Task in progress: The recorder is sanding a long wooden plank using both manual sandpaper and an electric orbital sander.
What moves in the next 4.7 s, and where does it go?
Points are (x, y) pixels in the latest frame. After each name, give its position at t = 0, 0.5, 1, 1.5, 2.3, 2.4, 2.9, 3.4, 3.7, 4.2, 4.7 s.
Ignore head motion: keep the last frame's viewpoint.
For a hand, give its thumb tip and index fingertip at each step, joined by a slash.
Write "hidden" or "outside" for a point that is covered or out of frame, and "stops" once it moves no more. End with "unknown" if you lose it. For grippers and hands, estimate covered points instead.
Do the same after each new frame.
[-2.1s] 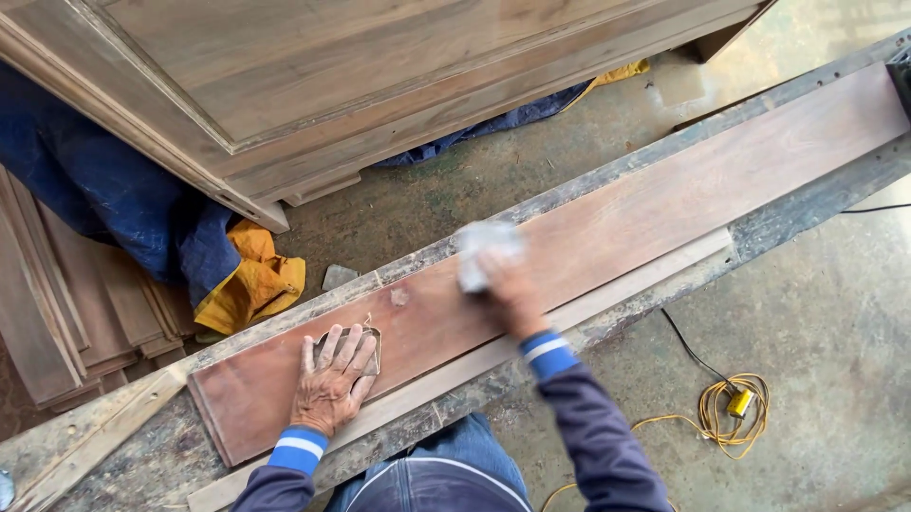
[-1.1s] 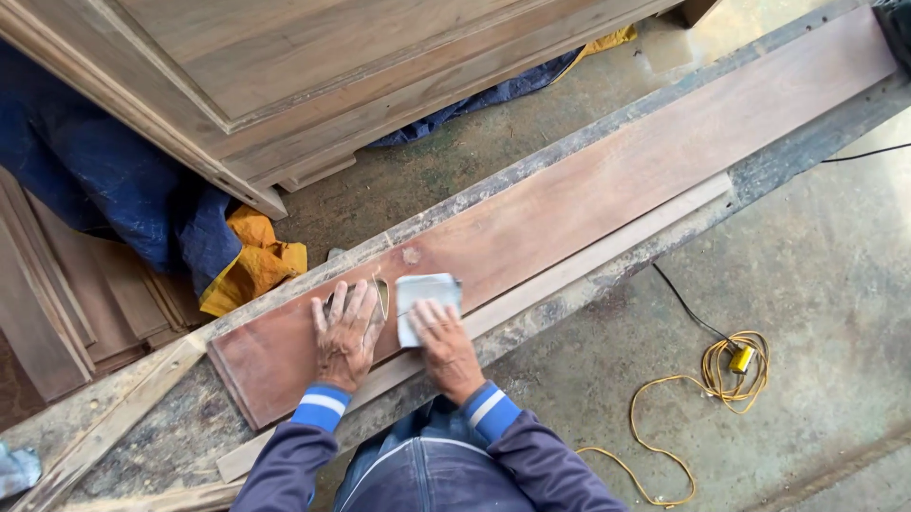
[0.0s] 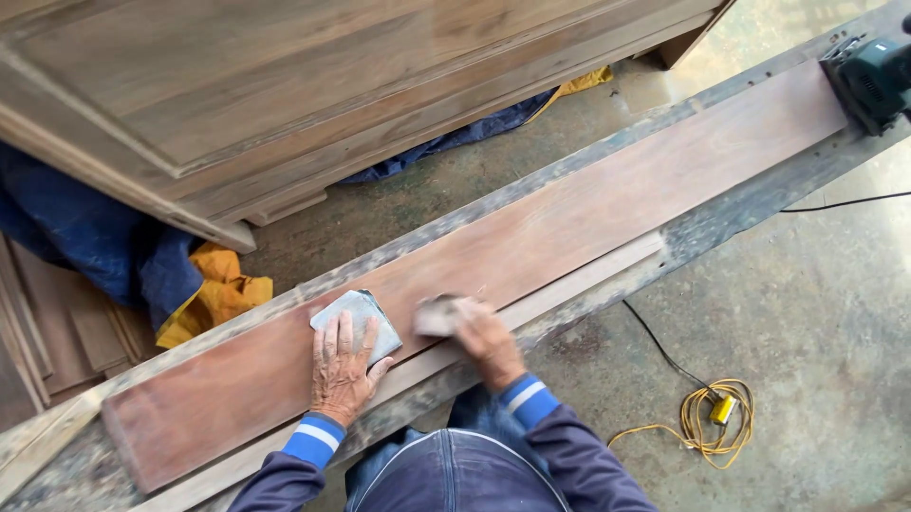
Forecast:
light blue sandpaper sheet: (356, 329) (377, 333) (374, 331) (470, 299) (620, 235) (621, 236) (639, 236) (867, 167) (861, 172) (871, 160) (877, 166)
folded brown sandpaper: (440, 316) (475, 295) (487, 282) (676, 186) (738, 187) (793, 146) (774, 187) (897, 227) (903, 243) (891, 274) (882, 279)
left hand: (389, 361)/(372, 318) (423, 354)/(387, 310) (417, 352)/(385, 309) (508, 330)/(482, 279) (654, 272)/(643, 225) (655, 272)/(643, 225) (666, 272)/(666, 227) (875, 211)/(894, 169) (863, 217)/(884, 183) (867, 200)/(889, 176) (879, 204)/(904, 175)
right hand: (479, 326)/(468, 304) (501, 304)/(491, 275) (522, 288)/(512, 258) (659, 207)/(660, 187) (753, 191)/(751, 174) (785, 161)/(790, 147) (776, 206)/(787, 186) (904, 240)/(896, 233) outside/(904, 251) (902, 288)/(888, 281) (895, 290)/(879, 285)

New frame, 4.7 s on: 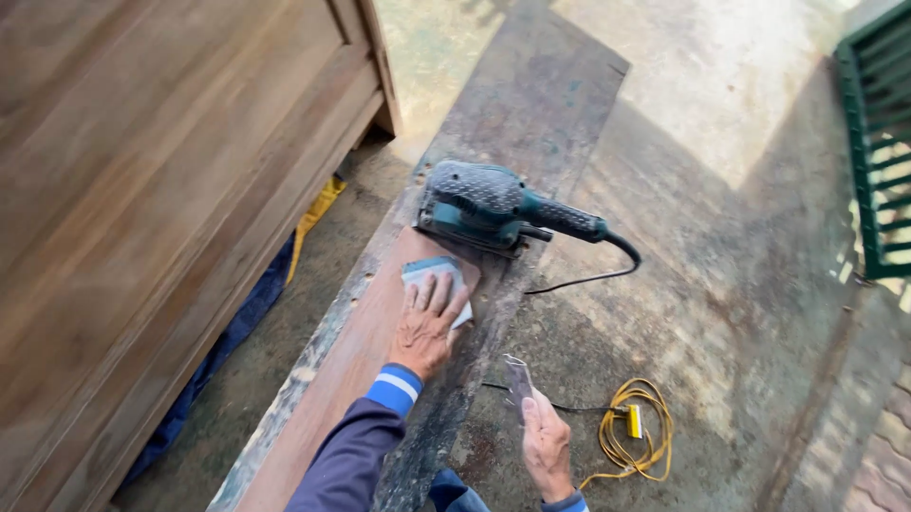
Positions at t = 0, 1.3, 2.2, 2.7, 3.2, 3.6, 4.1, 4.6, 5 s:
light blue sandpaper sheet: (436, 290) outside outside outside (368, 306) (456, 306) (355, 433) outside outside
folded brown sandpaper: (520, 384) (406, 264) (399, 279) (386, 264) (511, 372) (557, 403) (518, 384) outside (362, 403)
left hand: (464, 321)/(461, 282) outside outside/(316, 501) outside/(312, 502) (393, 342)/(391, 299) (456, 342)/(473, 310) (378, 475)/(378, 428) outside outside
right hand: (529, 399)/(526, 385) (409, 284)/(414, 264) (404, 287)/(408, 274) (399, 282)/(393, 267) (519, 390)/(518, 370) (562, 423)/(561, 406) (527, 402)/(523, 378) outside (355, 423)/(341, 406)

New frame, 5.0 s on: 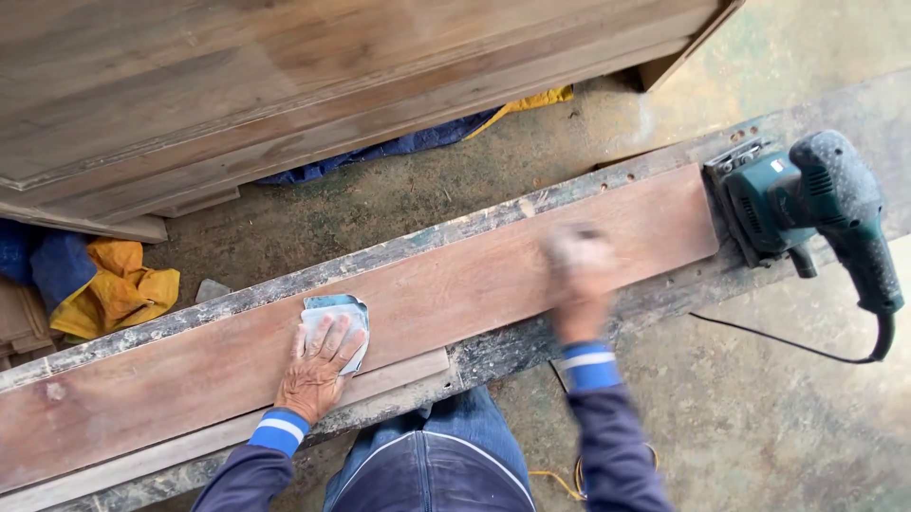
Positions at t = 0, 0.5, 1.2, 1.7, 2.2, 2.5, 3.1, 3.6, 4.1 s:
light blue sandpaper sheet: (335, 331) (322, 336) (174, 395) (119, 480) (4, 485) outside outside hidden hidden
folded brown sandpaper: (576, 249) (688, 211) (567, 232) (321, 249) (15, 366) outside hidden hidden hidden
left hand: (352, 371)/(363, 334) (342, 374)/(350, 338) (184, 419)/(166, 385) (102, 498)/(136, 469) outside/(32, 478) outside outside (172, 507)/(177, 470) (425, 478)/(440, 472)
right hand: (554, 256)/(561, 235) (668, 222)/(673, 217) (565, 259)/(571, 248) (320, 269)/(333, 254) (35, 374)/(9, 359) outside (15, 433)/(38, 434) (214, 501)/(214, 465) outside/(446, 496)

